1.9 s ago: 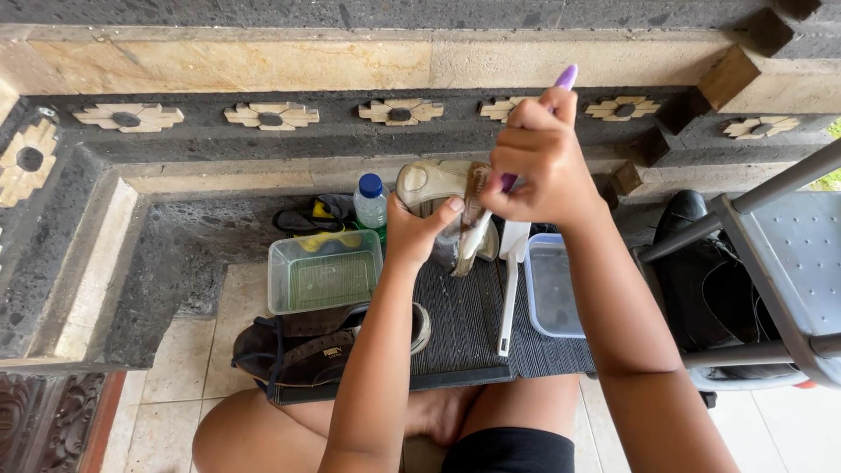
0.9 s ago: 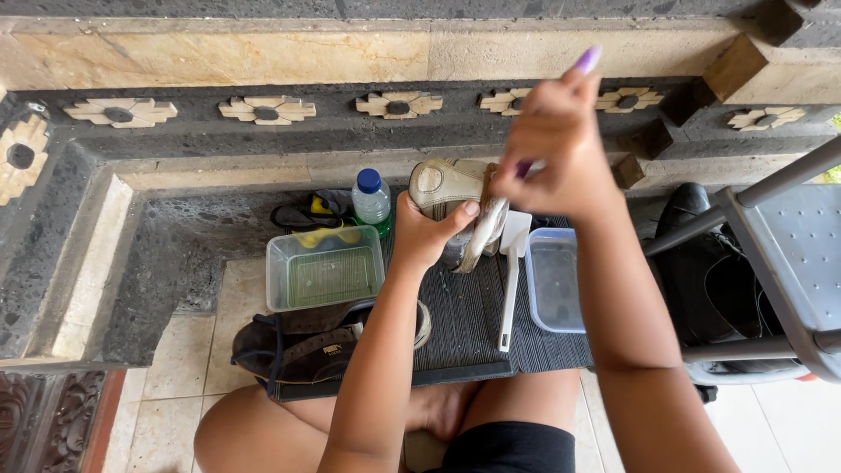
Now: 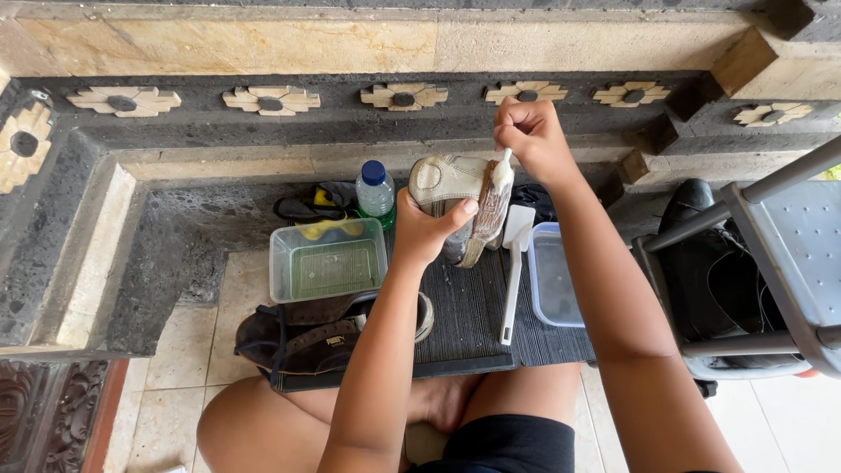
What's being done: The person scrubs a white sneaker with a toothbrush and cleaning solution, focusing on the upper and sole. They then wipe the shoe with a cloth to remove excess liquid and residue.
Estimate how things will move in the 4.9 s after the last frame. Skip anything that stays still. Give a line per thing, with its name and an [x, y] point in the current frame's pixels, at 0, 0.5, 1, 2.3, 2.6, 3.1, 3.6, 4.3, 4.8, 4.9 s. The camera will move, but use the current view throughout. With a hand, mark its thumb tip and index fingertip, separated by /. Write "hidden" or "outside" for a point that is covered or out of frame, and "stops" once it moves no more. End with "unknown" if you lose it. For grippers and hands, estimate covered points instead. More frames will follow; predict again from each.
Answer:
white sneaker with brown sole: [457, 200] [463, 203] [455, 202] [471, 211] [461, 209] stops
purple and white toothbrush: [510, 147] [514, 154] [531, 152] [523, 165] [528, 163] [517, 164] [512, 170] stops
left hand: [475, 201]/[467, 184] [473, 212]/[469, 198] [465, 205]/[454, 187] [485, 220]/[474, 209] [477, 217]/[468, 199] [469, 220]/[461, 200] stops
right hand: [493, 138]/[501, 151] [505, 149]/[515, 166] [522, 135]/[519, 153] [513, 160]/[516, 176] [516, 148]/[521, 173] [513, 156]/[519, 172] [508, 167]/[514, 182] stops

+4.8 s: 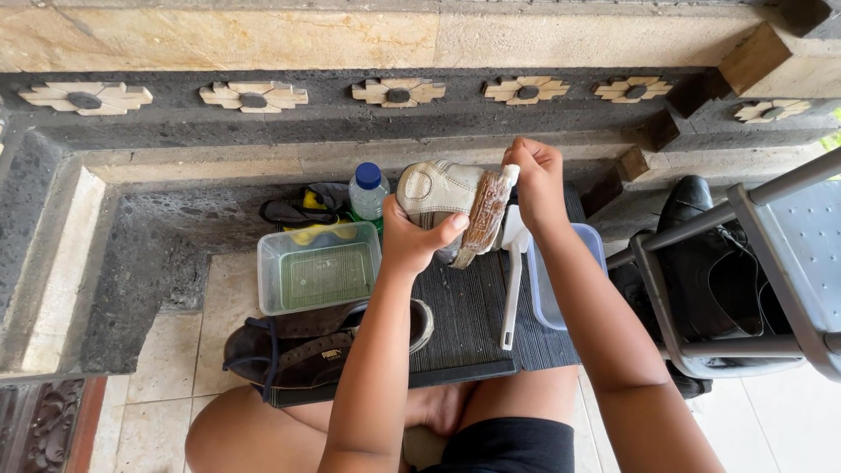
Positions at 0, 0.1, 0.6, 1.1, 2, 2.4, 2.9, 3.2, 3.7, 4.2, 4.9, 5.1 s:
white sneaker with brown sole: [453, 205] [452, 204] [447, 207] [437, 206] [448, 214] [452, 220] [447, 216] [447, 208] [454, 209] [454, 217] [452, 227] [458, 228]
purple and white toothbrush: [516, 167] [512, 166] [521, 173] [516, 178] [526, 159] [549, 157] [529, 199] [509, 209] [535, 166] [532, 157] [523, 176] [528, 160]
left hand: [463, 215]/[454, 198] [460, 217]/[451, 197] [459, 219]/[449, 200] [443, 215]/[433, 195] [456, 232]/[447, 209] [464, 236]/[462, 213] [460, 232]/[457, 204] [467, 219]/[461, 199] [469, 217]/[463, 209] [465, 234]/[462, 207] [461, 249]/[456, 217] [468, 250]/[462, 220]
right hand: [507, 160]/[513, 179] [507, 163]/[511, 180] [505, 161]/[512, 180] [514, 153]/[515, 181] [529, 133]/[535, 156] [552, 124]/[559, 150] [520, 177]/[543, 191] [497, 186]/[526, 203] [522, 145]/[547, 170] [533, 127]/[542, 153] [520, 150]/[533, 173] [525, 135]/[535, 160]

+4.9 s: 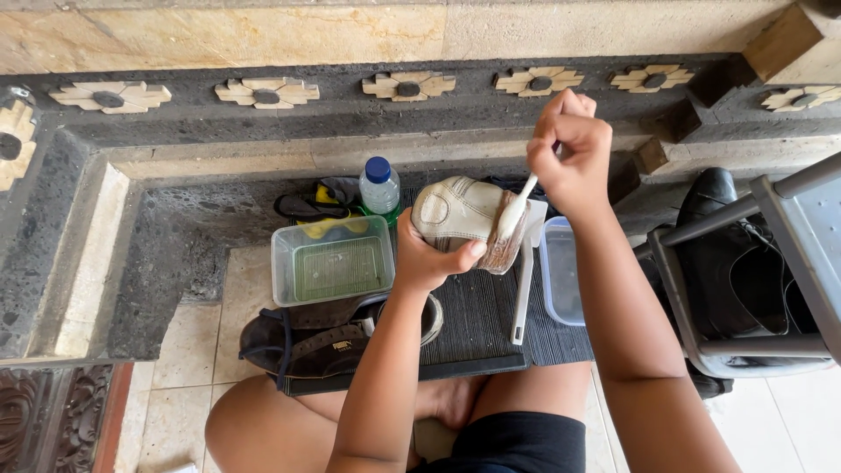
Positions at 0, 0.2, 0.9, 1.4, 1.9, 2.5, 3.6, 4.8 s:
white sneaker with brown sole: [468, 221] [474, 221] [473, 223] [476, 227] [481, 230] [479, 236] [470, 254] [467, 271]
purple and white toothbrush: [540, 168] [546, 151] [546, 140] [533, 167] [510, 148] [531, 151] [531, 190] [552, 211]
left hand: [477, 242]/[472, 211] [484, 244]/[478, 213] [481, 244]/[473, 215] [485, 249]/[481, 215] [492, 252]/[484, 202] [488, 259]/[484, 206] [460, 279]/[465, 228] [477, 240]/[445, 263]
right hand: [537, 142]/[551, 165] [543, 126]/[553, 151] [542, 116]/[559, 138] [517, 142]/[538, 168] [494, 119]/[522, 149] [519, 124]/[540, 149] [528, 155]/[534, 189] [545, 185]/[554, 202]

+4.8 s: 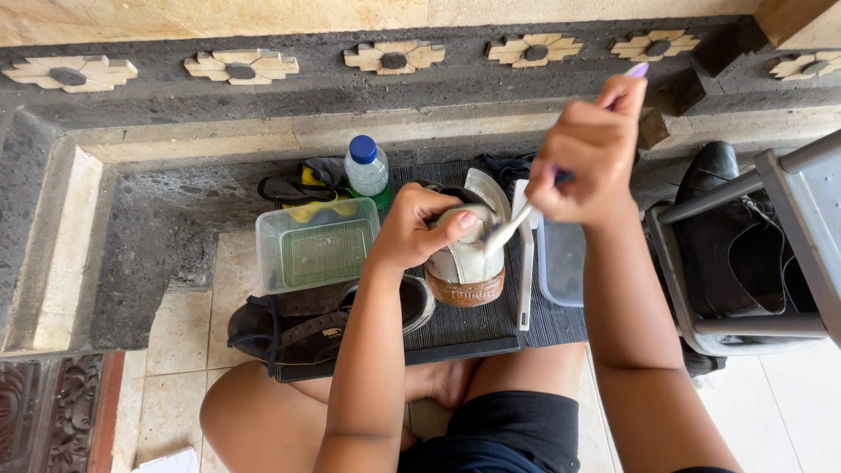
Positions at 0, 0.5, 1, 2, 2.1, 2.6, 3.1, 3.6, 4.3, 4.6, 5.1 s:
white sneaker with brown sole: [463, 250] [461, 251] [461, 251] [455, 252] [454, 251] [456, 247] [455, 247] [452, 247] [446, 244] stops
purple and white toothbrush: [552, 184] [563, 189] [544, 185] [543, 194] [513, 219] [552, 204] [523, 256] [521, 253] [521, 251] [523, 246] [526, 238]
left hand: [473, 216]/[440, 241] [475, 221]/[435, 241] [471, 216]/[440, 244] [467, 217]/[436, 244] [466, 214]/[436, 242] [462, 212]/[438, 240] [461, 209]/[437, 239] [458, 213]/[431, 241] [450, 216]/[425, 243] [441, 218]/[418, 243] [441, 218]/[418, 242]
right hand: [544, 156]/[554, 175] [555, 167]/[569, 181] [525, 162]/[552, 176] [519, 175]/[547, 181] [482, 211]/[514, 219] [531, 187]/[554, 203] [515, 227]/[527, 246] [510, 229]/[522, 249] [512, 226]/[518, 244] [516, 224]/[523, 239] [519, 217]/[527, 232]

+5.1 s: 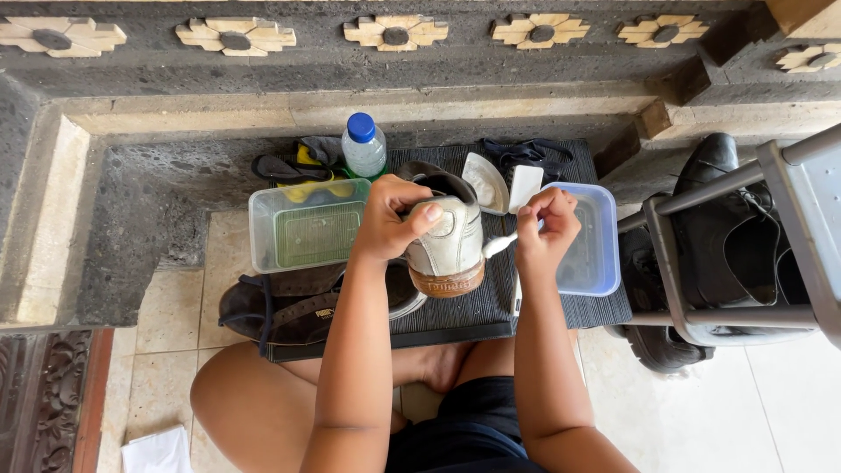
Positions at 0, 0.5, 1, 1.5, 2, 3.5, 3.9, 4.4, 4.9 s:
white sneaker with brown sole: [442, 233] [444, 229] [440, 224] [442, 225] [443, 225] [414, 218] stops
purple and white toothbrush: [528, 230] [529, 201] [510, 204] [504, 207] [513, 205] [501, 194] [503, 204] [486, 186] [469, 218]
left hand: [443, 207]/[419, 231] [438, 208]/[425, 229] [419, 206]/[418, 223] [422, 208]/[417, 226] [419, 207]/[413, 225] [363, 210]/[369, 220] [382, 244]/[377, 255] [371, 251]/[371, 258] [371, 256]/[370, 261]
right hand: [522, 208]/[529, 223] [540, 225]/[528, 204] [509, 206]/[503, 196] [505, 207]/[495, 195] [515, 206]/[504, 192] [509, 201]/[500, 190] [500, 190]/[495, 219] [475, 173]/[492, 197] [458, 212]/[471, 230]

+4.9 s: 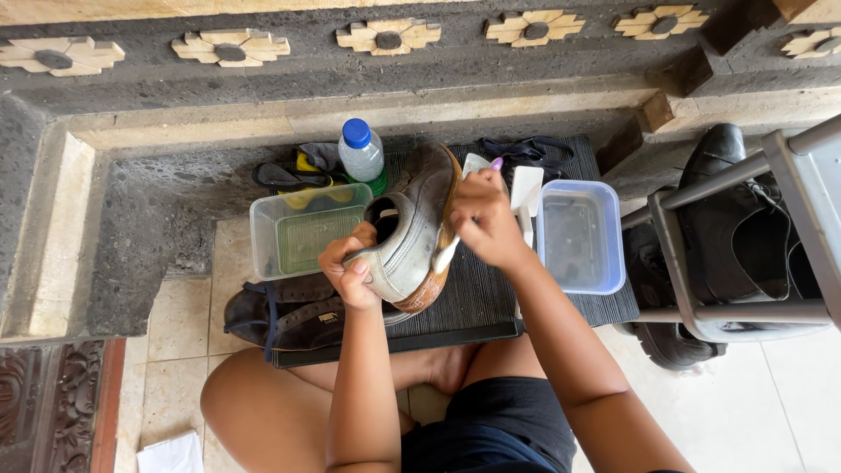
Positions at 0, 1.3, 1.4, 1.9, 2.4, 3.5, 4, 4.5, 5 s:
purple and white toothbrush: [467, 221] [482, 237] [476, 247] [475, 277] [475, 247] [464, 281] [481, 259] [471, 259] [464, 279]
right hand: [454, 215]/[469, 232] [484, 238]/[473, 251] [475, 246]/[465, 262] [476, 277]/[459, 285] [478, 249]/[474, 270] [461, 284]/[463, 304] [481, 263]/[485, 281] [466, 261]/[472, 282] [461, 282]/[463, 299]

